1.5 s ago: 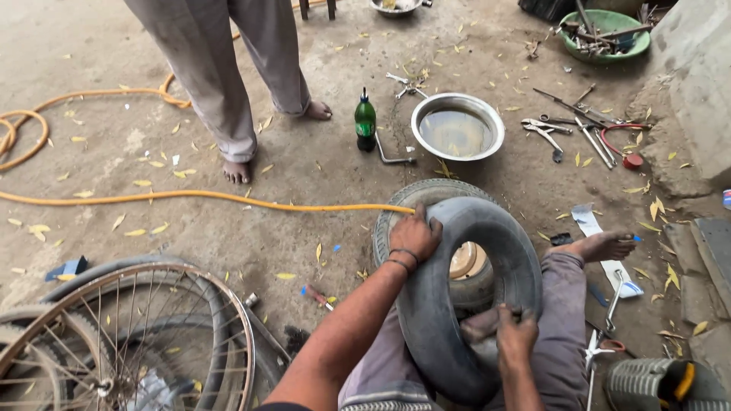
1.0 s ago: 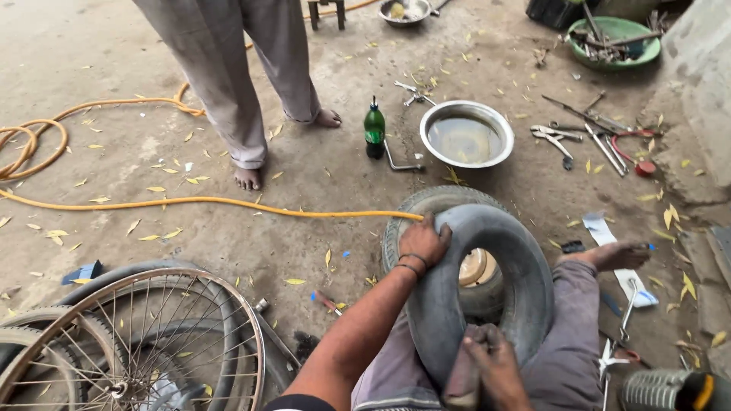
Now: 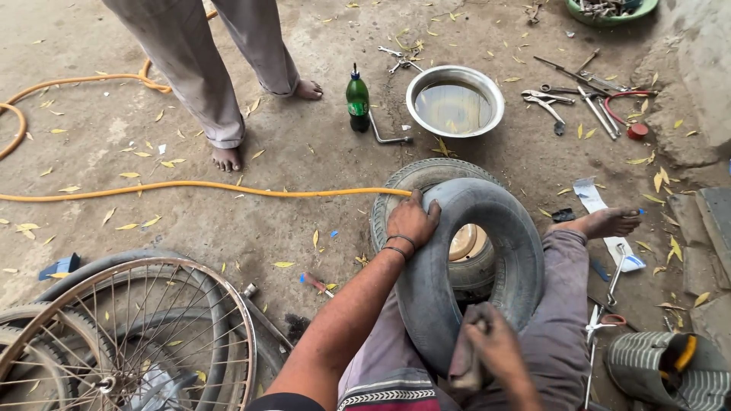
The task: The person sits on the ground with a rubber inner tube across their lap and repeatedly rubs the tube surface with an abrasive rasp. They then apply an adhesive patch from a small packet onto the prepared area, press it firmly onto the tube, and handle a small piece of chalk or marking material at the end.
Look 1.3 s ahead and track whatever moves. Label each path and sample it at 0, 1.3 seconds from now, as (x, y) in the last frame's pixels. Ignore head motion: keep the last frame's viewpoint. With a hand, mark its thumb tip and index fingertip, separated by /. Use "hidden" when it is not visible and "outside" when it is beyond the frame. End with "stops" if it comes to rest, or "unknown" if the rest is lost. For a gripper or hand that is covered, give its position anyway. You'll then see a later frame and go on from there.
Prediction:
reddish abrasive rasp block: (467, 347) (511, 327)
right hand: (478, 321)/(480, 315) (504, 304)/(507, 300)

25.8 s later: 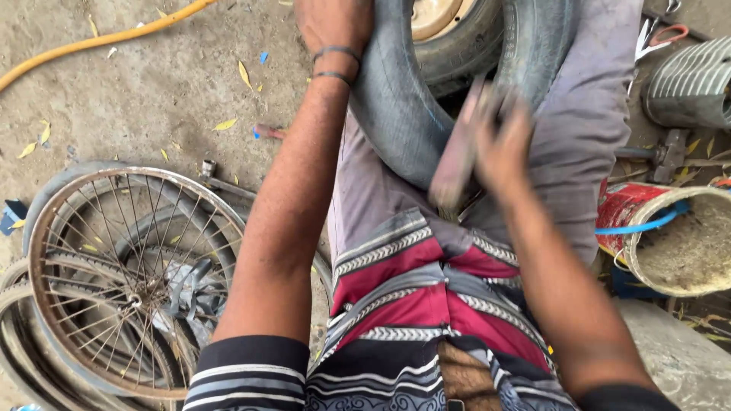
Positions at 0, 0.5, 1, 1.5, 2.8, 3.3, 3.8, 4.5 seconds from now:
gray rubber inner tube: hidden hidden (451, 63) (412, 42) (451, 46) (457, 51) stops
reddish abrasive rasp block: (459, 148) (476, 91) (481, 125) (582, 73) hidden hidden hidden hidden
red and yellow glue tube: hidden hidden hidden hidden hidden hidden (602, 191) (537, 190)
right hand: (478, 99)/(490, 107) (497, 53)/(513, 67) (505, 82)/(502, 88) (641, 58)/(690, 67) (626, 190)/(634, 194) (728, 143)/(724, 151) (668, 171)/(640, 173) (589, 183)/(589, 173)

